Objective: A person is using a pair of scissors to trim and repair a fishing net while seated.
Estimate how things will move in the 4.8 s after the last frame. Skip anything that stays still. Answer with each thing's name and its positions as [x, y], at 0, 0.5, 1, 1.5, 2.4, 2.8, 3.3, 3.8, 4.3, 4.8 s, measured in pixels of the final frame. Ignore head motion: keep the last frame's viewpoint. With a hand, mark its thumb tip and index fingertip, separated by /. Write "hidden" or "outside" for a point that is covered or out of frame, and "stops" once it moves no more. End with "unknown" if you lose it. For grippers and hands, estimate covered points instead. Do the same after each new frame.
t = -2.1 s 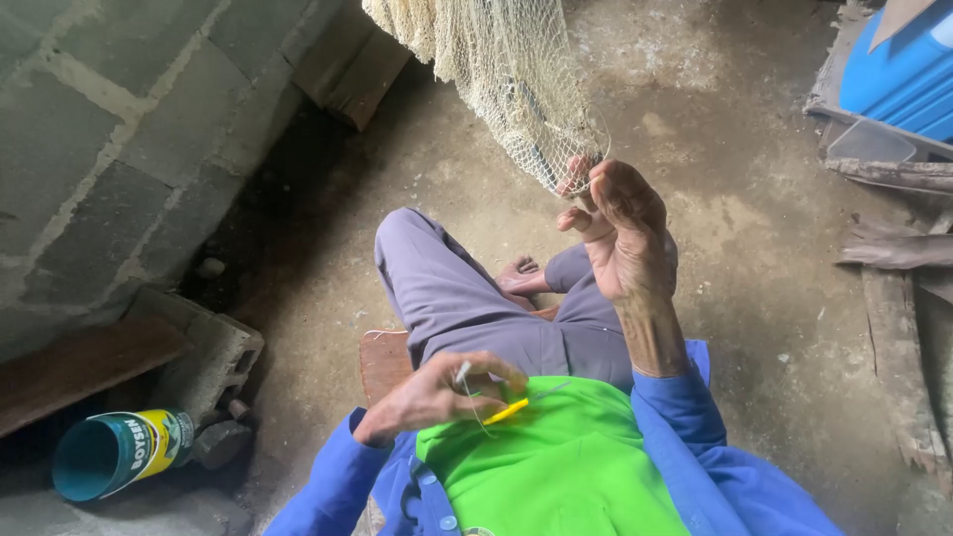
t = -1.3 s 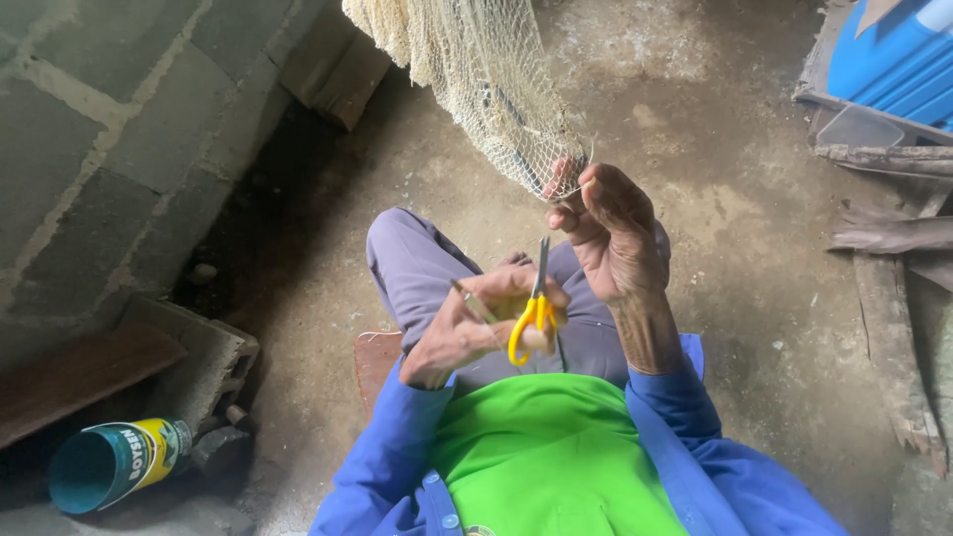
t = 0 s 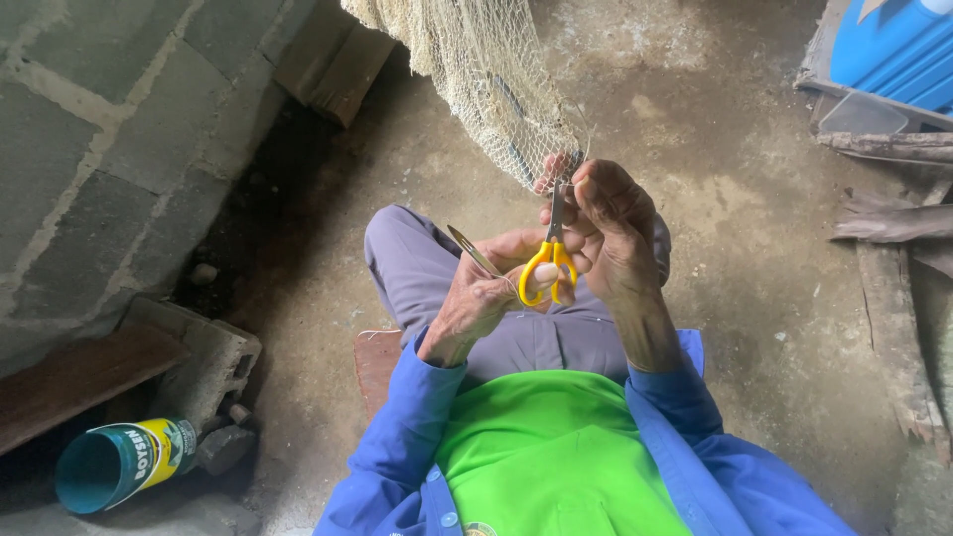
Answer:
cream fishing net: [479, 77] [475, 72] [471, 63] [469, 51] [543, 54] [560, 50] [561, 44] [561, 46] [583, 49] [591, 36]
yellow-handled scissors: [551, 249] [554, 251] [553, 257] [479, 223] [479, 253] [498, 251] [502, 250] [506, 249] [488, 253] [467, 243]
thin netting needle with twine: [479, 258] [478, 263] [487, 277] [429, 255] [443, 262] [455, 265] [456, 271] [458, 271] [444, 276] [432, 270]
left hand: [554, 271]/[573, 234] [558, 279]/[570, 232] [559, 287]/[571, 245] [488, 236]/[488, 207] [479, 288]/[483, 239] [504, 281]/[510, 232] [510, 279]/[511, 226] [514, 277]/[517, 222] [495, 288]/[507, 239] [470, 271]/[485, 228]
right hand: [587, 182]/[581, 182] [586, 186]/[576, 183] [581, 185]/[572, 181] [615, 181]/[586, 163] [704, 192]/[704, 157] [749, 166]/[717, 140] [764, 160]/[755, 93] [776, 148]/[765, 81] [802, 113]/[818, 29] [817, 98]/[802, 8]

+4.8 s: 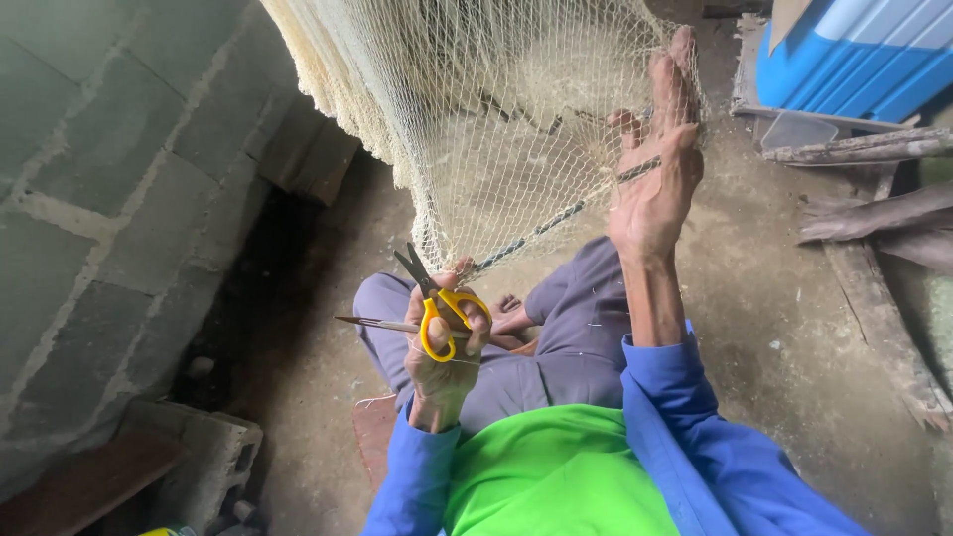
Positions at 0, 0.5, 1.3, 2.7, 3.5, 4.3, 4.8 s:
cream fishing net: [506, 112] [505, 110] [467, 125] [436, 142] [341, 182] [336, 152] [469, 94]
yellow-handled scissors: [435, 298] [424, 286] [409, 287] [472, 289] [391, 401] [159, 416] [276, 312]
thin netting needle with twine: [405, 328] [399, 320] [379, 321] [468, 336] [398, 425] [249, 424] [326, 352]
left hand: [440, 323]/[450, 282] [433, 308]/[441, 270] [417, 310]/[423, 272] [468, 312]/[483, 273] [406, 439]/[412, 381] [147, 440]/[160, 397] [270, 329]/[287, 301]
right hand: [695, 136]/[669, 69] [692, 140]/[676, 67] [681, 160]/[638, 118] [584, 237]/[559, 200] [435, 183]/[429, 163] [625, 82]/[603, 33] [815, 76]/outside

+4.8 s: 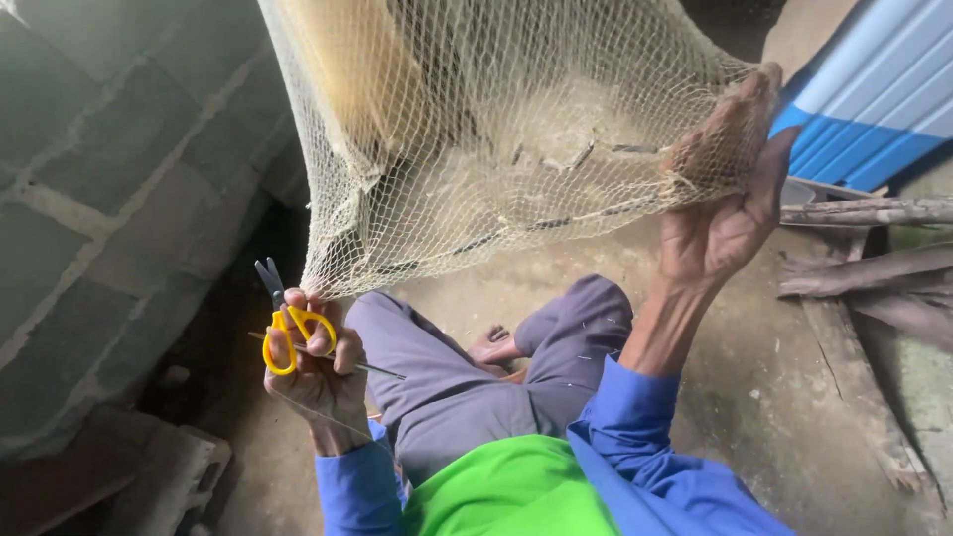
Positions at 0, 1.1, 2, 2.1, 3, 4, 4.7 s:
cream fishing net: [491, 127] [461, 165] [439, 163] [419, 169] [336, 227] [365, 207] [427, 171]
yellow-handled scissors: [284, 313] [277, 305] [416, 291] [398, 279] [260, 468] [165, 457] [230, 357]
thin netting needle with twine: [328, 356] [314, 348] [436, 349] [420, 333] [287, 478] [248, 471] [293, 395]
left hand: [277, 328]/[296, 302] [266, 316]/[288, 292] [409, 308]/[428, 287] [380, 297]/[410, 268] [272, 493]/[288, 455] [141, 495]/[177, 440] [211, 375]/[236, 359]
right hand: [794, 140]/[779, 71] [773, 148]/[704, 83] [556, 186]/[501, 115] [529, 196]/[479, 139] [483, 160]/[427, 136] [658, 150]/[616, 101] [719, 160]/[692, 105]

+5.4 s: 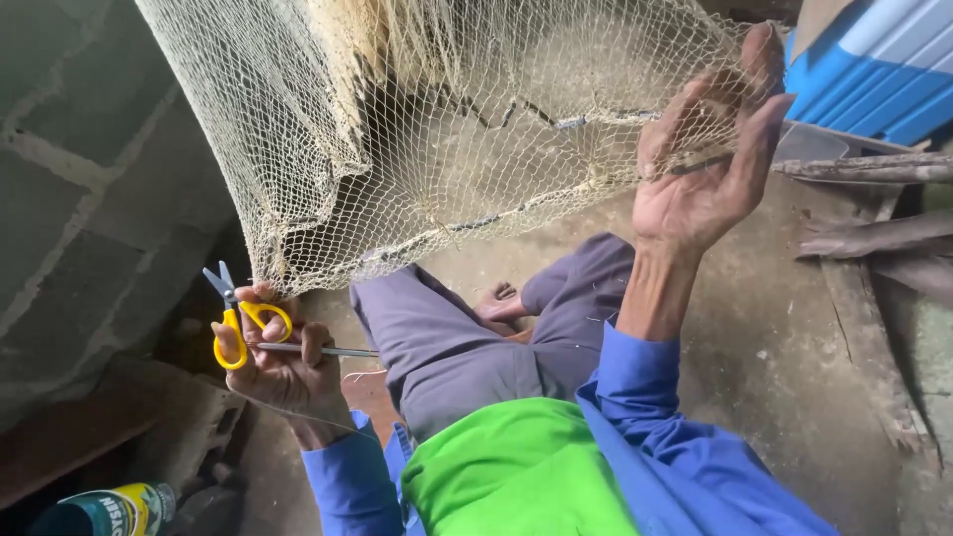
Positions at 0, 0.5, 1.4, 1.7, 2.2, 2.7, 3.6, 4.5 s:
cream fishing net: [439, 127] [444, 138] [468, 143] [471, 141] [407, 161] [368, 213] [344, 232] [405, 182]
yellow-handled scissors: [237, 310] [236, 309] [242, 305] [245, 305] [260, 334] [285, 347] [197, 363] [298, 314]
thin netting needle with twine: [301, 348] [296, 349] [296, 344] [295, 345] [307, 374] [332, 391] [302, 414] [315, 372]
left hand: [218, 328]/[242, 310] [221, 328]/[243, 296] [230, 324]/[251, 292] [235, 325]/[256, 290] [253, 358]/[281, 319] [273, 378]/[310, 334] [166, 407]/[204, 342] [287, 329]/[307, 298]
right hand: [783, 111]/[766, 44] [777, 109]/[762, 40] [771, 125]/[761, 71] [774, 134]/[771, 89] [607, 95]/[591, 43] [445, 179]/[393, 182] [447, 284]/[426, 256] [479, 221]/[501, 244]

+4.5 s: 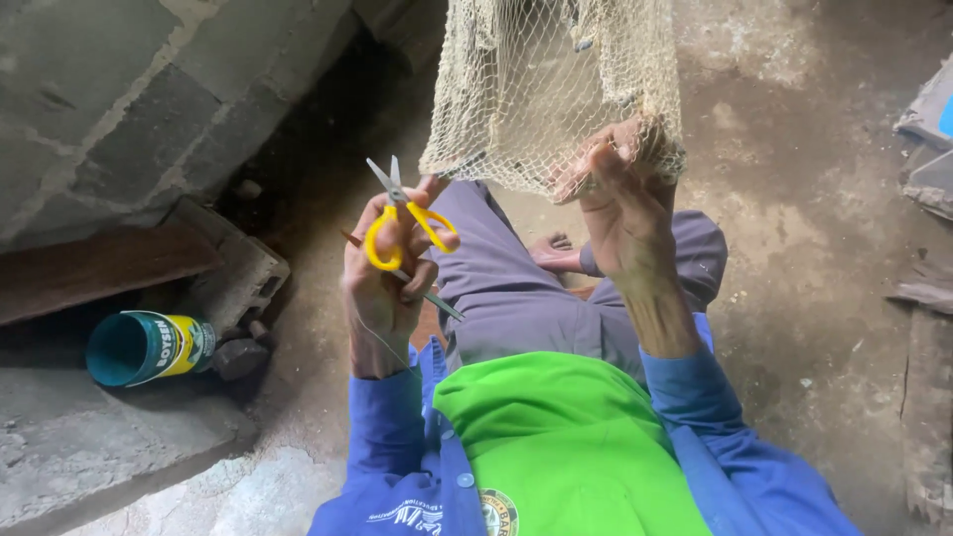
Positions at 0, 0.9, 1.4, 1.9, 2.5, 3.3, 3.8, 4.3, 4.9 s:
cream fishing net: [554, 92] [549, 84] [567, 80] [591, 75] [596, 77] [582, 89] [594, 78] [599, 56] [606, 62]
yellow-handled scissors: [399, 210] [551, 229] [549, 190] [578, 179] [584, 186] [582, 189] [585, 183] [591, 175] [591, 183]
thin netting needle with twine: [402, 275] [521, 249] hidden hidden [425, 347] [437, 322] [433, 310] [427, 304] [427, 304]
left hand: [386, 222]/[410, 195] [557, 240]/[560, 198] [445, 215]/[474, 183] [425, 331]/[415, 323] [419, 318]/[425, 327] [431, 290]/[425, 278] [438, 323]/[422, 301] [554, 216]/[558, 191] [586, 198]/[575, 163]
right hand: [613, 162]/[629, 195] [558, 192]/[555, 176] [573, 154]/[567, 148] [611, 124]/[604, 145] [607, 132]/[613, 145] [602, 137]/[602, 137] [608, 131]/[608, 131] [612, 137]/[614, 147] [594, 134]/[603, 135]

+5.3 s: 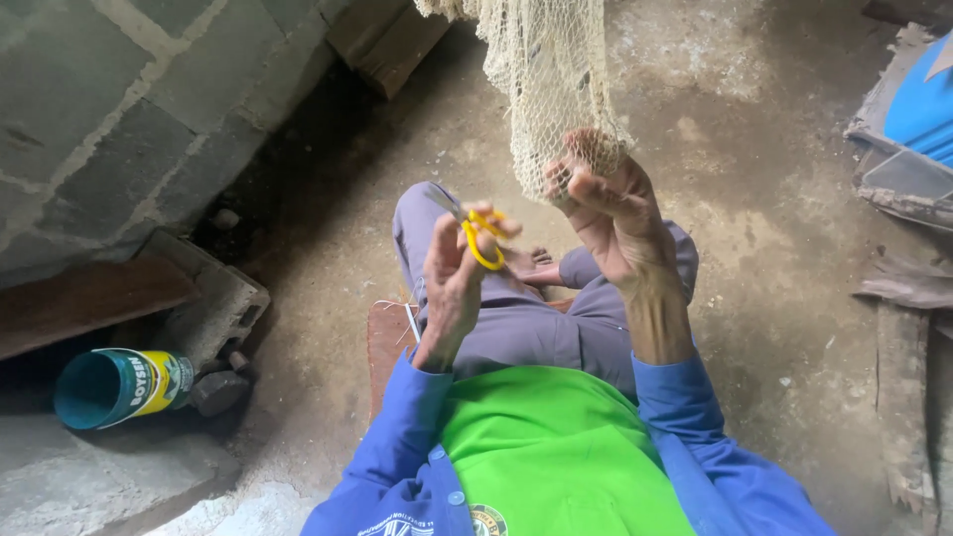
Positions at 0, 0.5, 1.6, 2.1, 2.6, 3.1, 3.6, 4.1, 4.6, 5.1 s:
cream fishing net: [554, 92] [545, 88] [573, 109] [546, 119] [565, 119] [563, 120] [562, 114] [548, 118] [541, 123] [533, 125]
yellow-handled scissors: [469, 225] [492, 167] [506, 183] [496, 179] [504, 190] [481, 178] [468, 182] [466, 180] [455, 179] [449, 180]
left hand: [484, 236]/[481, 201] [522, 186]/[494, 148] [529, 204]/[513, 165] [522, 199]/[500, 162] [528, 211]/[511, 174] [517, 194]/[492, 157] [499, 201]/[474, 169] [492, 200]/[473, 171] [481, 194]/[465, 172] [475, 195]/[463, 172]
right hand: [577, 178]/[587, 157] [595, 189]/[611, 144] [606, 173]/[610, 162] [568, 200]/[609, 211] [602, 176]/[615, 180] [595, 175]/[610, 167] [591, 172]/[609, 169] [580, 189]/[598, 181] [556, 192]/[584, 196] [553, 235]/[562, 193]

